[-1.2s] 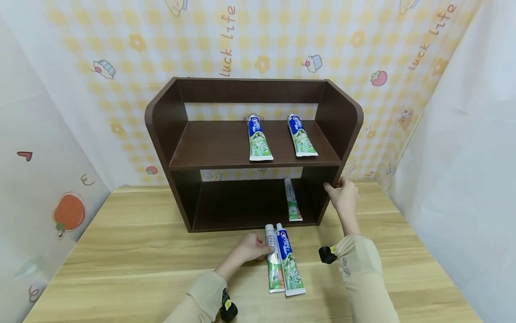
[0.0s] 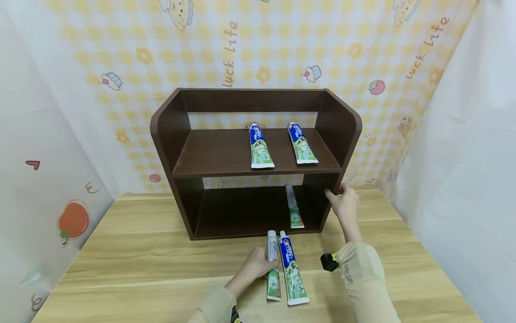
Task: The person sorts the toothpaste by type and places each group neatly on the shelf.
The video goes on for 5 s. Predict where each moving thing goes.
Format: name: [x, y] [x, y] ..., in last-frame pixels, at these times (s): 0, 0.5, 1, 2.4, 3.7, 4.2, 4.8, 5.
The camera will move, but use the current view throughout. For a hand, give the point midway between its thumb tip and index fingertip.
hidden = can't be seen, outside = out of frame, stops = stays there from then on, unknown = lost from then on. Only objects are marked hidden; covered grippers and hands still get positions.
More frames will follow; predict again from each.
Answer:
silver and green toothpaste tube: [273, 266] [268, 250] [267, 234] [259, 208] stops
left hand: [273, 267] [267, 249] [264, 233] [256, 205] [252, 209] [267, 229] [283, 247] [285, 247]

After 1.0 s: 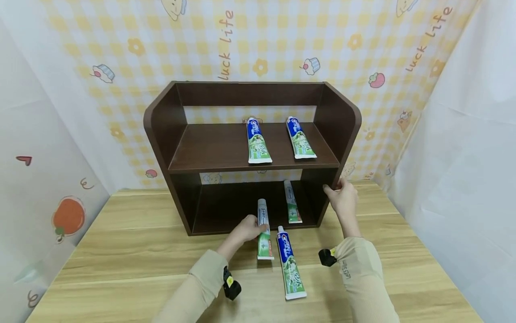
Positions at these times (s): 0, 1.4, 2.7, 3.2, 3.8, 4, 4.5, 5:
silver and green toothpaste tube: [264, 230] [256, 204] stops
left hand: [262, 229] [254, 201] [250, 205] [265, 225] [280, 243] [282, 243] [288, 254] [291, 257]

